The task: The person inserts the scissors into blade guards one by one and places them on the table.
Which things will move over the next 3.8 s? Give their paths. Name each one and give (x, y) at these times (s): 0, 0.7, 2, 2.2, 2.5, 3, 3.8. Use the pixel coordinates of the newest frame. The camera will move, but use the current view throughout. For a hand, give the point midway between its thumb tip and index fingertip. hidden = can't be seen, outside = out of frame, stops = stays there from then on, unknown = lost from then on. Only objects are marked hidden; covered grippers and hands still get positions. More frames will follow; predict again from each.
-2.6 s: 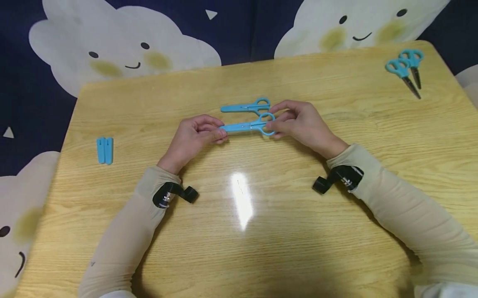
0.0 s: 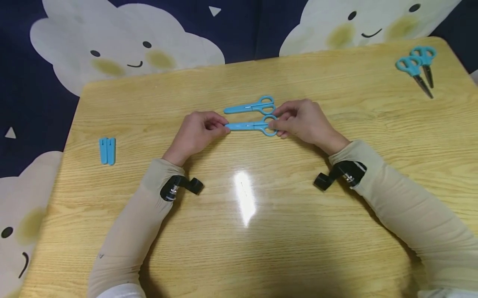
right hand: (272, 122) (272, 122) (274, 123) (274, 123) (274, 123) (273, 122) (278, 114)

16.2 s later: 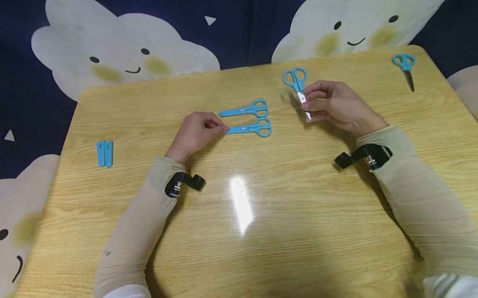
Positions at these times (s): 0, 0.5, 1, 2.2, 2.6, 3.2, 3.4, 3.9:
blue-handled scissors with bare blades: (300, 93) (295, 99) (297, 103) (296, 113) (294, 120) (286, 122) (283, 122) hidden
right hand: (303, 100) (299, 105) (297, 105) (295, 104) (292, 105) (292, 108) (291, 109) unknown

